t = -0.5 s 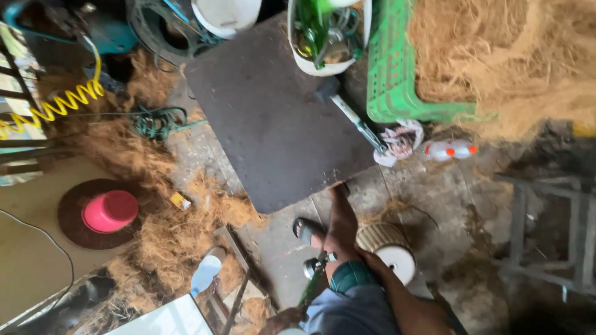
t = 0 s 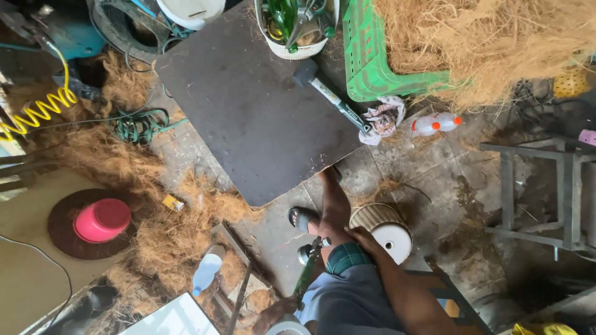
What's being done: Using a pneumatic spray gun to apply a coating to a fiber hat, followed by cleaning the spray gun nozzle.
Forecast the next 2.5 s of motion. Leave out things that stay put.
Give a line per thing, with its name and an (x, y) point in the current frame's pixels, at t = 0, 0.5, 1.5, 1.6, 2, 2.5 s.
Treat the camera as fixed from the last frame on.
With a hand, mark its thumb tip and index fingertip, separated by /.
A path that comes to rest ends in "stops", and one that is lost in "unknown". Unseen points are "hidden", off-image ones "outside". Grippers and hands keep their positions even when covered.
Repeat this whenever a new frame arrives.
green spray gun with gray cup: (302, 284) (294, 283) outside outside outside outside
left hand: (316, 322)/(294, 304) (309, 314)/(289, 300) outside outside outside outside
right hand: (342, 226)/(343, 229) (336, 220)/(335, 229) (253, 321)/(217, 303) outside/(192, 326) outside outside

